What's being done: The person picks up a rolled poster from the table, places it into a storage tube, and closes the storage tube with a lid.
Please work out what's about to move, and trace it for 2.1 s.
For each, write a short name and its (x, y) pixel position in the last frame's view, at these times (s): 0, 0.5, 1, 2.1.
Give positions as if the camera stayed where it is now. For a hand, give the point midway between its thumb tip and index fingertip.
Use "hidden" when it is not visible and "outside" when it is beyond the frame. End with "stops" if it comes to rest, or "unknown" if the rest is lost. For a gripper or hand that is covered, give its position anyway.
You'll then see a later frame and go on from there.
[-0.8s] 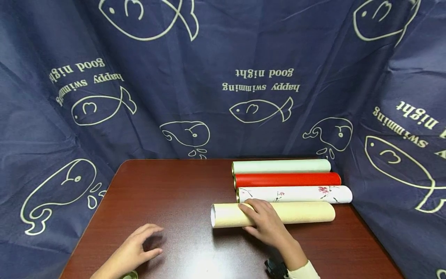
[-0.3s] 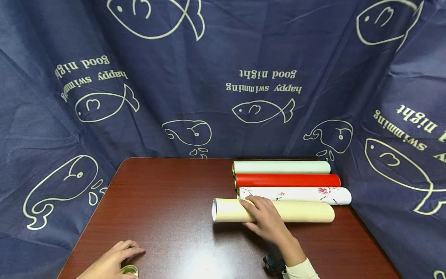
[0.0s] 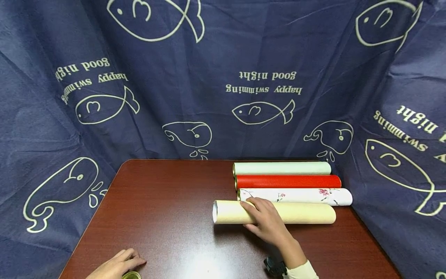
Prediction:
gold metal tube lid: (132, 276) (143, 268) (198, 206) (215, 213)
left hand: (147, 275) (157, 269) (203, 207) (222, 213)

